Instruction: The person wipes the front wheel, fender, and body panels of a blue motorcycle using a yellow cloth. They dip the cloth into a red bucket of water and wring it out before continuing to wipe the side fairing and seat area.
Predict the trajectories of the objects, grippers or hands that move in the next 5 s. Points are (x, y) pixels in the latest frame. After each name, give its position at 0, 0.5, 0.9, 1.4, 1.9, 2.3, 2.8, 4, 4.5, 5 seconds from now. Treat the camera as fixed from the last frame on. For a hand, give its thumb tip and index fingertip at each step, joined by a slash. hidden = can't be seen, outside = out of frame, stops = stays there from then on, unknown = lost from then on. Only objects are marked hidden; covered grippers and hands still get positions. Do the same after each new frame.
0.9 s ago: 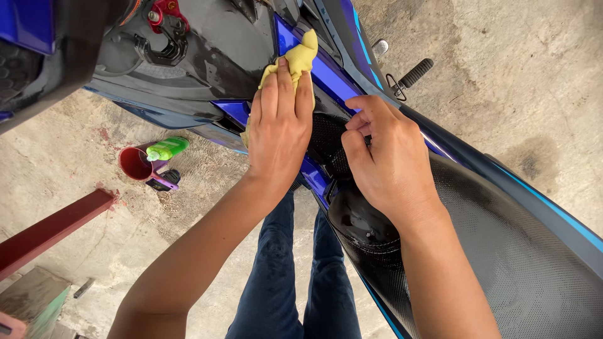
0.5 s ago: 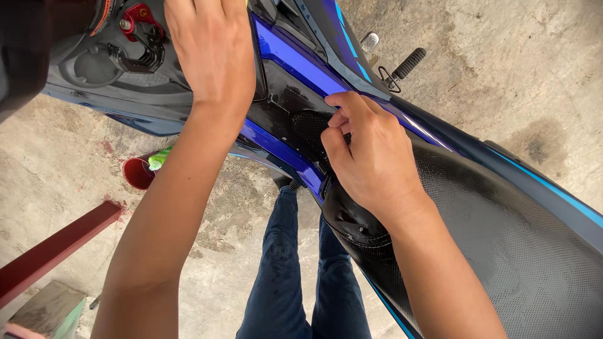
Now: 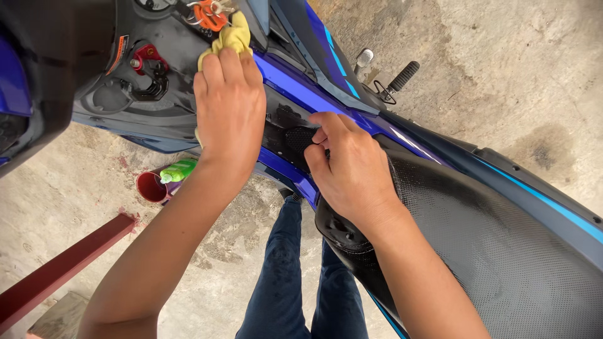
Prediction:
yellow cloth: (229, 42) (306, 97) (259, 105) (249, 54) (260, 57) (263, 58) (274, 45) (219, 109) (200, 108) (208, 111)
left hand: (244, 80)/(235, 58) (283, 137)/(294, 100) (277, 125)/(252, 105) (278, 113)/(243, 85) (272, 101)/(235, 64) (277, 103)/(236, 63) (275, 103)/(236, 64) (179, 108)/(149, 105) (173, 95)/(172, 93) (171, 95)/(172, 89)
right hand: (315, 146)/(315, 121) (287, 128)/(312, 67) (277, 150)/(250, 110) (275, 57)/(254, 38) (268, 54)/(258, 44) (283, 62)/(257, 46) (286, 59)/(267, 39) (242, 138)/(227, 129) (181, 64)/(196, 82) (176, 79)/(193, 88)

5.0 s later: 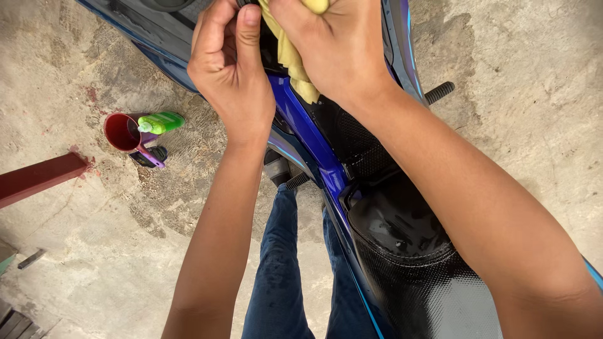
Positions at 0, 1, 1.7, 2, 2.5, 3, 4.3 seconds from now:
yellow cloth: (294, 42) outside outside outside outside outside outside
left hand: (256, 2)/outside outside outside outside (243, 15)/outside (241, 4)/outside (268, 14)/outside
right hand: outside/(285, 4) outside outside outside outside outside outside

